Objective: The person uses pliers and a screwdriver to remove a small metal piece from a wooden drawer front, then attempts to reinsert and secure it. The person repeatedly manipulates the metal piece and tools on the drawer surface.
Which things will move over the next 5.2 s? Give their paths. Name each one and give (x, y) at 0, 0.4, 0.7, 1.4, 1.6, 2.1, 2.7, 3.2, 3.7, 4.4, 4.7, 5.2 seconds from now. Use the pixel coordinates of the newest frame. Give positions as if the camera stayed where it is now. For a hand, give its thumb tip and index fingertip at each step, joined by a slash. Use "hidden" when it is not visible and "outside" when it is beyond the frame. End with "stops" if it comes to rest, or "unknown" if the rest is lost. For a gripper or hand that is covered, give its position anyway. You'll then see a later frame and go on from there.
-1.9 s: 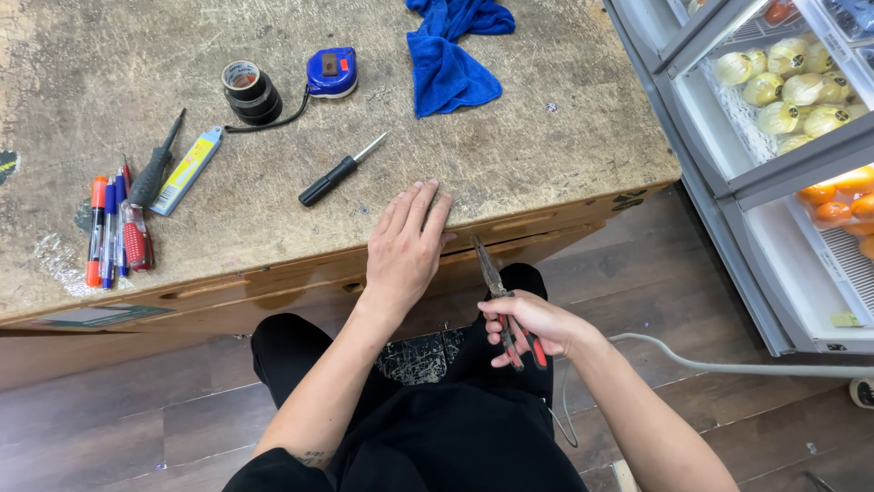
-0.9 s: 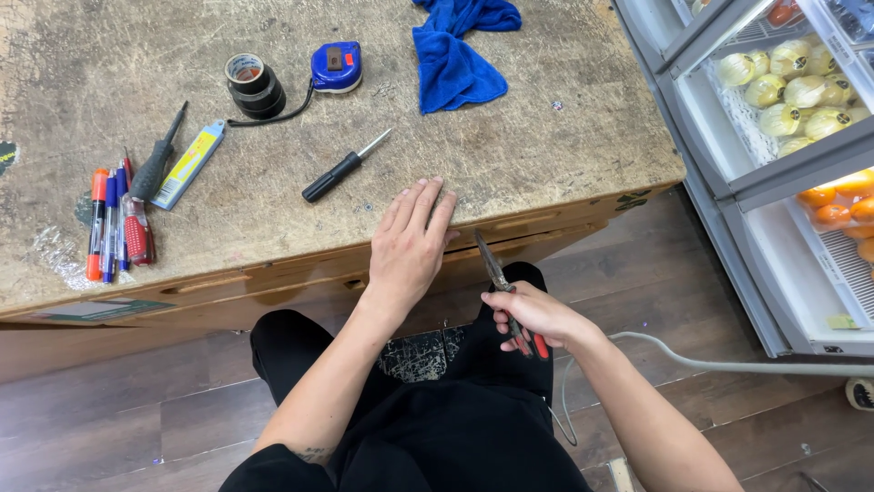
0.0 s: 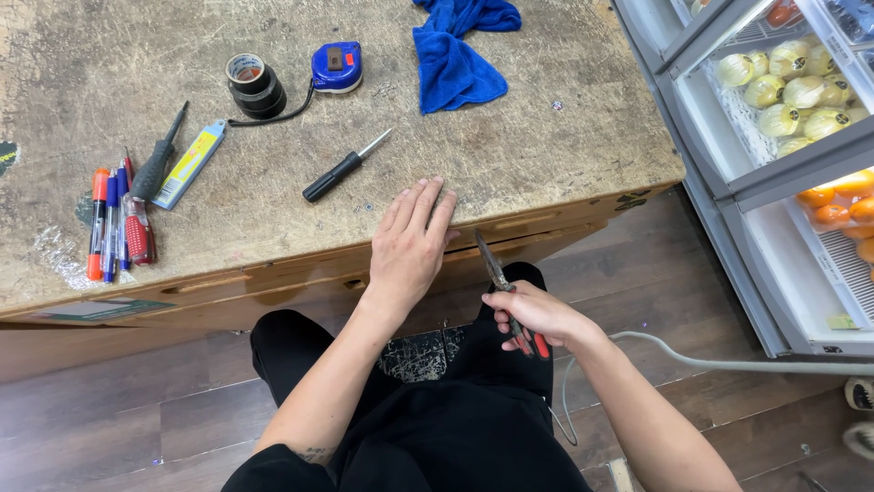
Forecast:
left hand: (460, 230)/(452, 196) (460, 228)/(452, 196) (466, 233)/(454, 193) (443, 220)/(451, 189) (447, 221)/(450, 190) (455, 219)/(449, 189) (446, 219)/(451, 188) (439, 223)/(451, 189) stops
right hand: (485, 306)/(495, 313) (485, 294)/(499, 309) (479, 292)/(500, 308) (476, 289)/(501, 306) (478, 289)/(501, 306) (482, 287)/(505, 304) (480, 291)/(502, 308) (478, 291)/(500, 310) (483, 293)/(505, 311) (479, 293)/(501, 310) (478, 292)/(499, 311) (484, 289)/(506, 310)

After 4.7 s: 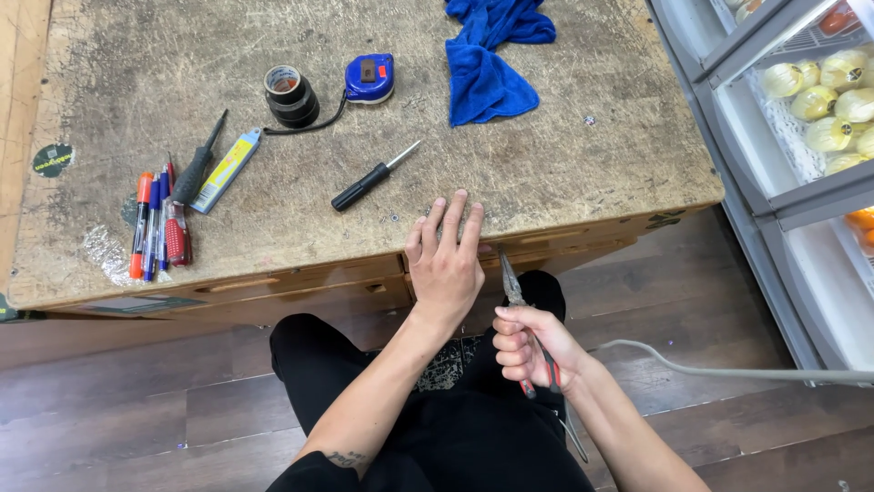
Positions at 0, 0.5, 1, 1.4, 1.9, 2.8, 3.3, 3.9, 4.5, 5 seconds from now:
red and grey needle-nose pliers: (520, 312) (522, 310) (570, 389) (573, 411) (590, 309) (497, 240) (497, 253) (543, 158) (549, 154) (550, 152)
tiny metal piece: hidden hidden hidden (551, 329) (591, 223) (438, 177) (442, 189) hidden hidden hidden
left hand: (462, 240)/(477, 208) (462, 238)/(477, 210) (456, 224)/(478, 188) (501, 246)/(481, 220) (493, 255)/(481, 217) (430, 200)/(437, 169) (434, 172)/(440, 170) (408, 97)/(410, 85) (380, 191)/(371, 166) (368, 176)/(365, 162)
right hand: (499, 309)/(521, 330) (506, 307)/(528, 330) (543, 384)/(565, 423) (540, 406)/(578, 442) (560, 293)/(568, 337) (469, 246)/(510, 271) (472, 274)/(507, 286) (524, 134)/(532, 160) (533, 133)/(542, 157) (535, 135)/(545, 158)

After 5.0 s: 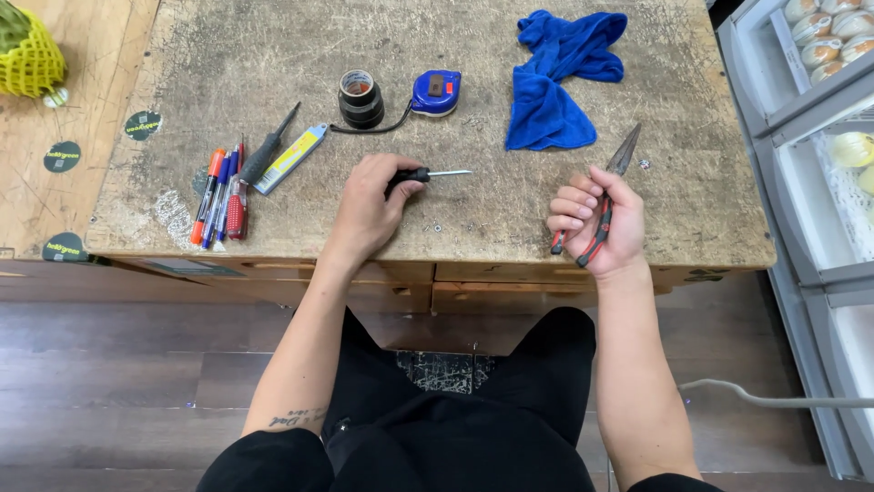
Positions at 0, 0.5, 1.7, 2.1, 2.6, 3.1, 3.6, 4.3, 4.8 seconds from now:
red and grey needle-nose pliers: (605, 189) (601, 191) (598, 196) (592, 196) (593, 196) (592, 198) (595, 198) (587, 196) (498, 267)
small black-handled screwdriver: (421, 174) (358, 190) (292, 256) (301, 278) (311, 279) (317, 283) (313, 287) (332, 290) (384, 308)
left hand: (423, 183)/(422, 169) (367, 197)/(370, 181) (313, 257)/(303, 243) (320, 274)/(307, 259) (330, 278)/(313, 270) (335, 276)/(317, 281) (328, 280)/(314, 277) (353, 282)/(336, 275) (405, 302)/(395, 295)
right hand: (593, 170)/(600, 193) (590, 169)/(597, 193) (587, 172)/(594, 193) (578, 174)/(590, 197) (579, 173)/(590, 198) (579, 176)/(590, 200) (581, 175)/(593, 201) (569, 177)/(582, 204) (435, 272)/(436, 251)

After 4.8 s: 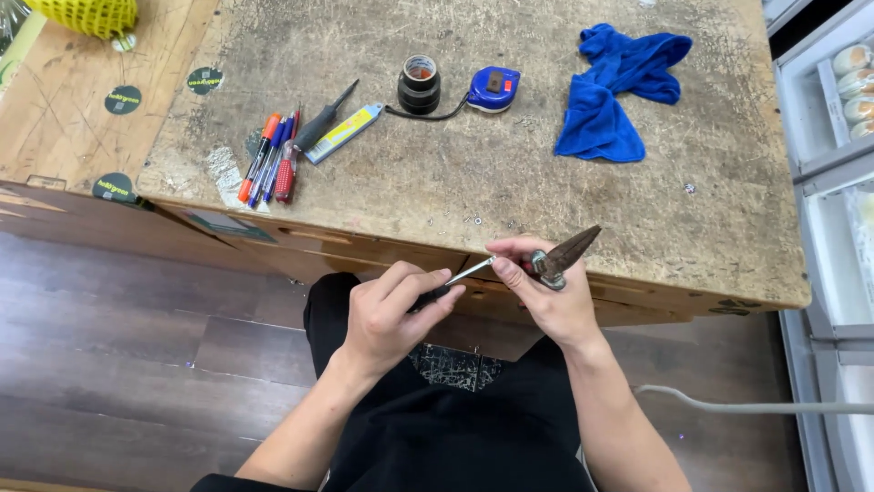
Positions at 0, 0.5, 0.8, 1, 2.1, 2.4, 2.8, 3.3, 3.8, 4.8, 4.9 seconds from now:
red and grey needle-nose pliers: (550, 265) (549, 265) (582, 228) (545, 210) (531, 199) stops
small black-handled screwdriver: (444, 286) (454, 297) (413, 277) (382, 254) (406, 253) (411, 248) (413, 250) (412, 259) (415, 252) (392, 250) (392, 253)
left hand: (457, 285)/(450, 276) (462, 299)/(466, 292) (422, 281)/(420, 266) (396, 259)/(389, 245) (417, 253)/(410, 251) (419, 252)/(410, 258) (418, 252)/(415, 258) (417, 262)/(413, 264) (419, 258)/(411, 262) (391, 247)/(403, 229) (375, 242)/(392, 231)
right hand: (487, 261)/(489, 241) (499, 258)/(500, 264) (541, 212)/(531, 235) (524, 221)/(543, 213) (504, 214)/(534, 183) (504, 211)/(533, 183) (505, 213)/(534, 185) (504, 215)/(534, 187) (505, 212)/(535, 186) (504, 217)/(533, 187) (502, 219)/(531, 185)

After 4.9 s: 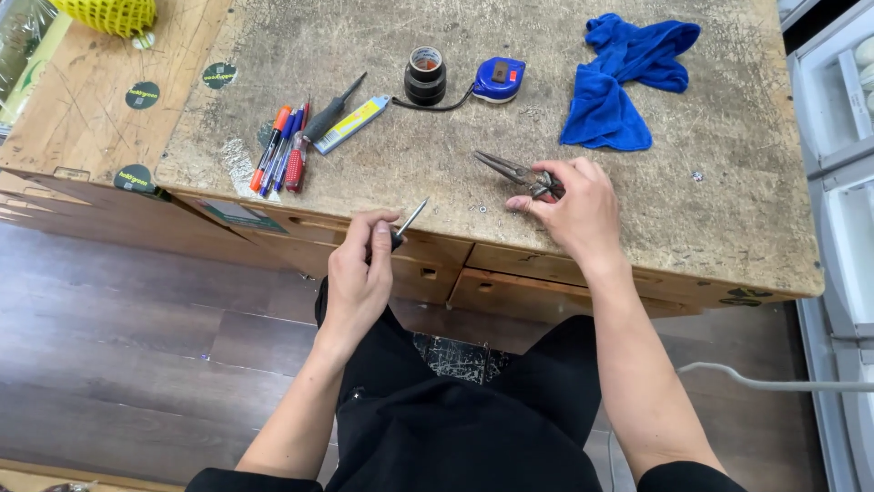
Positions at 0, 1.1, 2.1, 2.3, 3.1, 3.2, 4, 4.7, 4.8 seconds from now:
small black-handled screwdriver: (397, 235) (502, 241) (492, 222) (493, 220) (493, 226) (494, 229) (485, 237) (486, 236) (484, 230)
left hand: (382, 225)/(398, 215) (454, 240)/(428, 217) (476, 226)/(430, 175) (477, 227)/(432, 175) (480, 224)/(436, 170) (479, 225)/(436, 171) (476, 235)/(436, 178) stops
right hand: (507, 205)/(536, 171) (500, 252)/(498, 231) (490, 232)/(483, 213) (490, 230)/(479, 209) (491, 238)/(481, 217) (491, 239)/(482, 218) (481, 247)/(469, 224) (486, 244)/(470, 223) (484, 238)/(466, 218)

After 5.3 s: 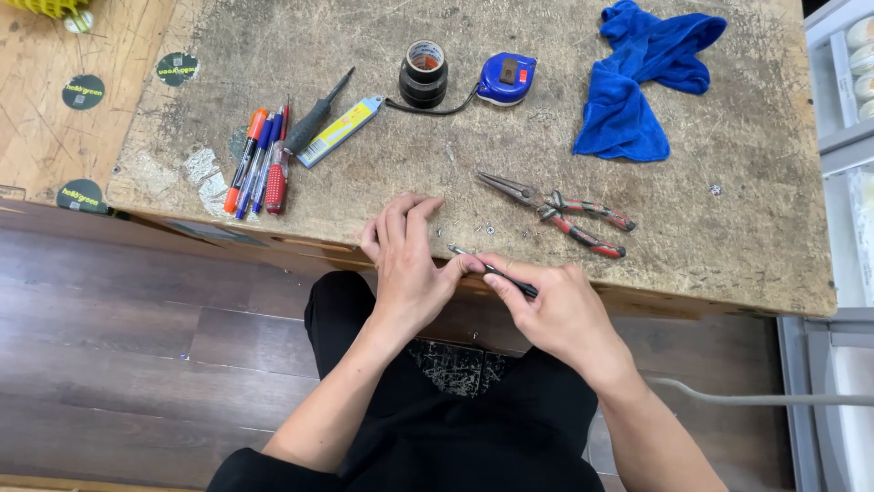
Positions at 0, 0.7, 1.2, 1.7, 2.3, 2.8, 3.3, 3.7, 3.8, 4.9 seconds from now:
small black-handled screwdriver: (497, 273) (498, 284) (498, 285) (496, 277) (494, 290) (492, 293) (496, 284) (490, 286) (489, 288) (517, 315)
left hand: (487, 268)/(440, 203) (484, 272)/(438, 208) (485, 274)/(440, 208) (484, 269)/(437, 204) (482, 277)/(437, 209) (481, 279)/(437, 210) (481, 273)/(437, 210) (482, 277)/(436, 208) (482, 276)/(436, 208) (491, 296)/(463, 258)
right hand: (495, 284)/(477, 259) (495, 293)/(475, 264) (493, 296)/(477, 266) (490, 285)/(473, 259) (488, 296)/(478, 272) (486, 300)/(476, 275) (492, 299)/(475, 269) (485, 296)/(474, 271) (485, 295)/(474, 271) (509, 329)/(506, 308)

